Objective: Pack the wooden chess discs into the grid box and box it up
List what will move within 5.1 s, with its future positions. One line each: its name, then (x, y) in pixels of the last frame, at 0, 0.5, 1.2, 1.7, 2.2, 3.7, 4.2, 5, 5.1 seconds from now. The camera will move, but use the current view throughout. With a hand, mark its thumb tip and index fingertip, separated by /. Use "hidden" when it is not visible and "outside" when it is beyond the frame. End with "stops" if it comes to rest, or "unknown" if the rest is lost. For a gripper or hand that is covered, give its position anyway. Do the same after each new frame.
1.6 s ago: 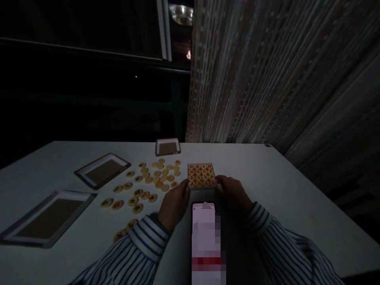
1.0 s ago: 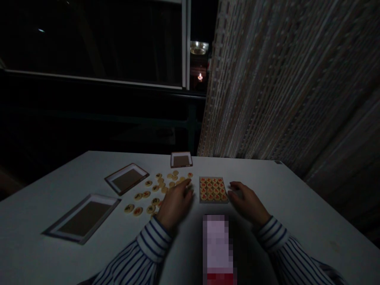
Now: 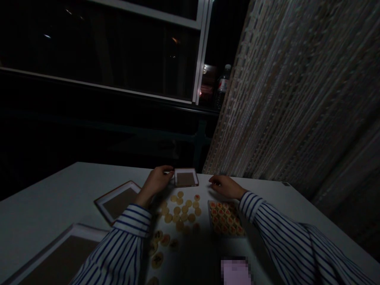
small Chinese chess box lid: (186, 177) (186, 178) (186, 178) (186, 175) (190, 170) (198, 169) (203, 171) (211, 179) (211, 179)
left hand: (174, 171)/(173, 169) (173, 179)/(176, 178) (172, 185)/(178, 187) (173, 181)/(177, 176) (178, 175)/(181, 167) (185, 171)/(186, 161) (192, 172)/(191, 162) (206, 170)/(201, 161) (207, 170)/(202, 160)
right hand: (212, 186)/(208, 182) (200, 186)/(197, 182) (196, 185)/(196, 187) (198, 179)/(197, 181) (201, 175)/(201, 178) (217, 178)/(214, 168) (226, 180)/(221, 170) (241, 176)/(232, 168) (241, 175)/(233, 168)

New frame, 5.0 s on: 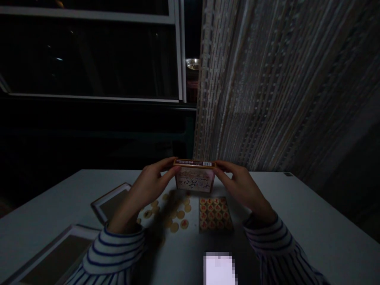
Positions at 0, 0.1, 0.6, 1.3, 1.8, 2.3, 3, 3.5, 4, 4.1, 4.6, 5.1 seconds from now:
small Chinese chess box lid: (195, 176) (195, 175) (196, 183) (200, 187) (200, 187) (203, 196) (202, 199) (199, 192) (196, 184) (196, 183) (198, 188) (200, 190)
left hand: (180, 168)/(180, 158) (181, 167)/(181, 158) (183, 169)/(185, 162) (185, 168)/(187, 163) (185, 169)/(184, 159) (190, 175)/(192, 171) (197, 186)/(204, 181) (191, 180)/(194, 176) (185, 173)/(186, 169) (185, 173)/(186, 170) (185, 180)/(186, 179) (187, 180)/(187, 173)
right hand: (216, 170)/(210, 163) (217, 170)/(211, 163) (217, 172)/(213, 164) (219, 174)/(216, 165) (219, 173)/(217, 165) (218, 176)/(213, 168) (212, 183)/(207, 172) (214, 181)/(210, 171) (216, 181)/(212, 173) stops

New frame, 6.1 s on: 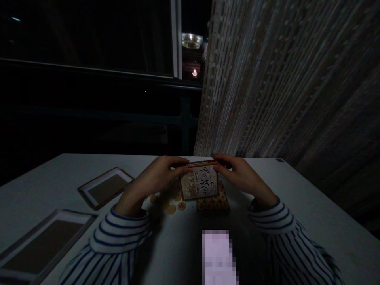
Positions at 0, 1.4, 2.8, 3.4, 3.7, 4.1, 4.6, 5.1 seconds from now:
small Chinese chess box lid: (199, 180) (198, 171) (196, 175) (197, 172) (198, 172) (200, 168) (198, 165) (202, 162)
left hand: (190, 168)/(193, 163) (183, 166)/(186, 164) (186, 165)/(188, 155) (184, 161)/(186, 150) (184, 161)/(186, 149) (185, 165)/(186, 147) (182, 161)/(183, 146) (186, 160)/(185, 146)
right hand: (216, 167)/(211, 158) (217, 168)/(210, 161) (218, 168)/(212, 159) (217, 164)/(214, 151) (218, 163)/(215, 152) (220, 159)/(218, 150) (219, 167)/(217, 153) (220, 172)/(219, 158)

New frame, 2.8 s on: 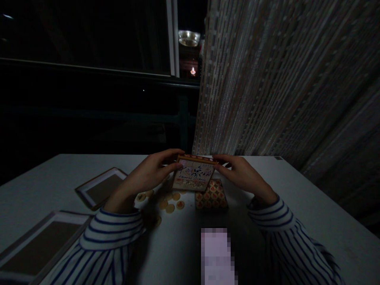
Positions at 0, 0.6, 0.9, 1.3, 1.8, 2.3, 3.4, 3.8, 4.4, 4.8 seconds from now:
small Chinese chess box lid: (194, 173) (195, 170) (196, 171) (197, 167) (195, 163) (199, 160) (211, 166) (212, 152) (209, 149) (211, 152)
left hand: (183, 164)/(186, 153) (181, 160)/(183, 149) (181, 159)/(183, 147) (182, 164)/(183, 146) (179, 160)/(180, 144) (184, 158)/(182, 144) (197, 184)/(191, 161) (198, 167)/(194, 149) stops
right hand: (216, 166)/(210, 157) (215, 162)/(212, 149) (216, 161)/(212, 150) (218, 157)/(216, 148) (216, 165)/(215, 151) (218, 170)/(217, 156) (233, 174)/(229, 162) (233, 165)/(230, 154) (227, 170)/(225, 149) (228, 170)/(226, 151)

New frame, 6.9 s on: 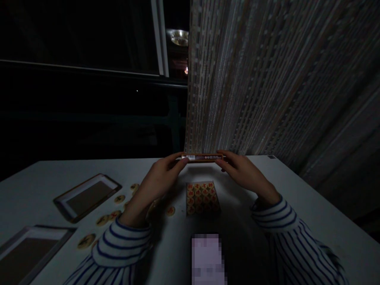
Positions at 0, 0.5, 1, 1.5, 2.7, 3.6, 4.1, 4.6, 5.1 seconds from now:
small Chinese chess box lid: (202, 158) (203, 163) (202, 168) (201, 170) (201, 173) stops
left hand: (188, 160)/(188, 154) (190, 162)/(192, 159) (189, 164)/(192, 159) (189, 164)/(191, 163) (189, 168)/(190, 167) stops
right hand: (218, 162)/(215, 152) (218, 164)/(216, 156) (217, 166)/(214, 159) (216, 166)/(214, 160) (215, 168)/(213, 163) (215, 169)/(213, 164) stops

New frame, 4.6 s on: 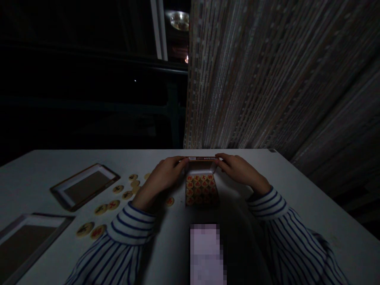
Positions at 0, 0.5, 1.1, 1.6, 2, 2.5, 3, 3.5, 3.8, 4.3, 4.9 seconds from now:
small Chinese chess box lid: (201, 165) (201, 166) (202, 165) (202, 166) (202, 166) (202, 168) (202, 170) (202, 174) (202, 175) (203, 178) (203, 180)
left hand: (189, 159)/(190, 159) (189, 159)/(190, 160) (189, 160)/(190, 161) (190, 162)/(189, 164) (190, 164)/(191, 164) (190, 165)/(191, 166) (191, 169)/(191, 169) (189, 176)/(188, 168) (188, 180)/(188, 170) (188, 182)/(188, 173) (187, 186)/(185, 175)
right hand: (216, 161)/(214, 158) (216, 162)/(213, 159) (217, 163)/(214, 162) (217, 165)/(215, 163) (217, 167)/(215, 164) (218, 168)/(216, 165) (218, 171)/(217, 167) (219, 175)/(217, 169) (220, 177)/(218, 170) (220, 180)/(218, 172) (221, 184)/(219, 174)

